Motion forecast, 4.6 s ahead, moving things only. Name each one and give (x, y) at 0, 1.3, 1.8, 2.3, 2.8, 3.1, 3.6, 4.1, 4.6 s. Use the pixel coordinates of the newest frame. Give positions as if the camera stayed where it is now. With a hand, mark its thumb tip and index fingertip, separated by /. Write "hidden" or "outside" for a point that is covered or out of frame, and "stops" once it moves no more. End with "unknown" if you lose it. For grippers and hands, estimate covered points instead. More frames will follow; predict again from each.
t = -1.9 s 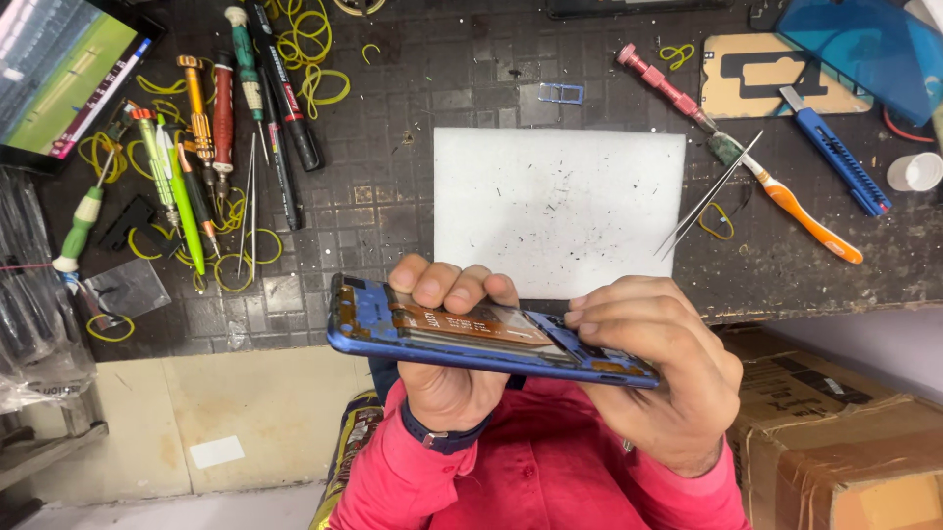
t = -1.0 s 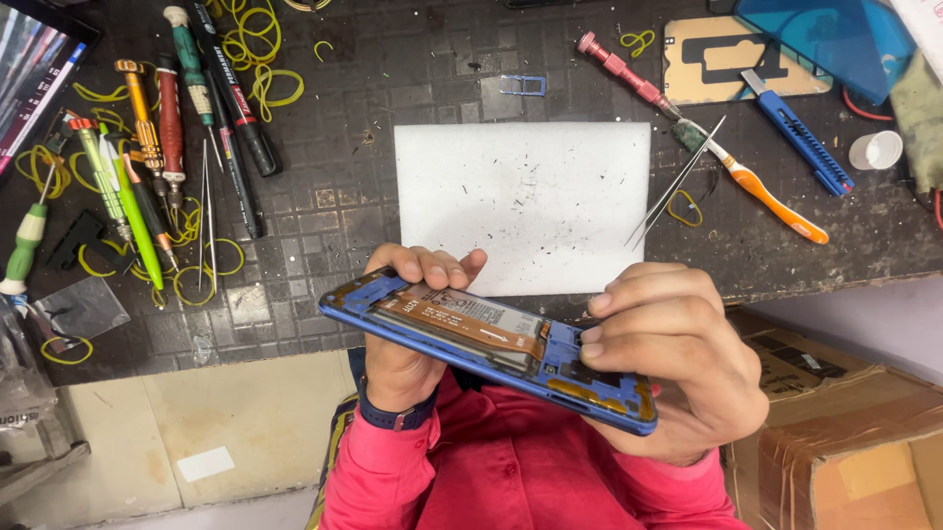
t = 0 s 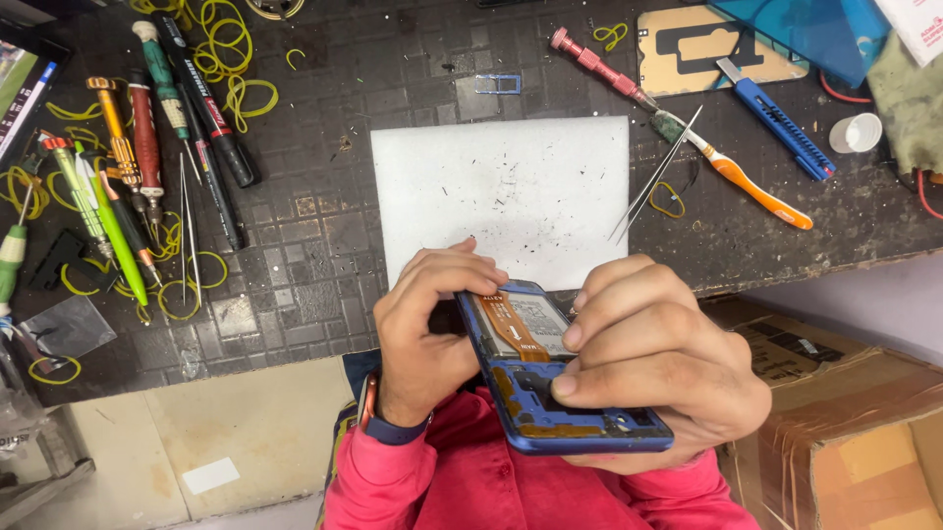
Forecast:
blue smartphone without back cover: (542, 358) (476, 281) (489, 240) (450, 207) (479, 225) stops
left hand: (511, 309)/(485, 285) (510, 315)/(505, 268) (514, 273)/(490, 206) (465, 220)/(489, 179) (431, 191)/(526, 199) (427, 197)/(511, 192) (442, 197)/(512, 197) (435, 194)/(511, 186) (431, 195)/(509, 187)
right hand: (531, 444)/(568, 376) (535, 315)/(559, 300) (551, 276)/(570, 236) (607, 222)/(586, 208) (581, 238)/(566, 242) (530, 294)/(530, 270) (561, 301)/(545, 225) (559, 346)/(523, 285) (546, 365)/(509, 309)

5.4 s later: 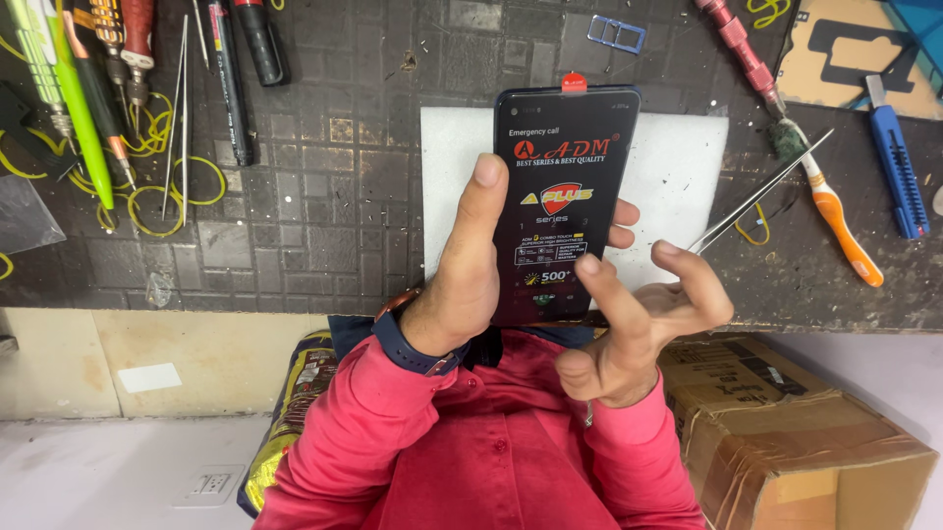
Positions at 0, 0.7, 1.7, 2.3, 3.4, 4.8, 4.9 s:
right hand: (570, 355)/(592, 259) (591, 330)/(595, 229) (544, 340)/(548, 246) (530, 347)/(528, 264) (584, 302)/(594, 265) (591, 281)/(631, 245) (577, 278)/(633, 247)

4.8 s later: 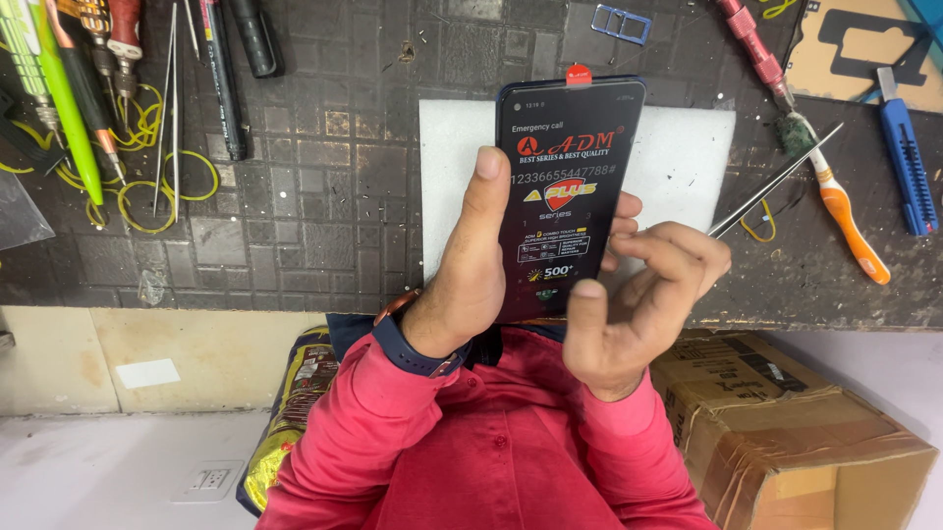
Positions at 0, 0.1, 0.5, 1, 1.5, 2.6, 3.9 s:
left hand: (474, 150)/(606, 172) (477, 152)/(608, 171) (480, 155)/(607, 169) (499, 170)/(611, 194) (498, 164)/(608, 188) (517, 177)/(590, 139) (492, 156)/(601, 192)
right hand: (591, 275)/(632, 238) (578, 272)/(634, 240) (552, 277)/(632, 232) (547, 263)/(645, 229) (590, 255)/(633, 233) (543, 247)/(626, 229) (594, 247)/(622, 231)

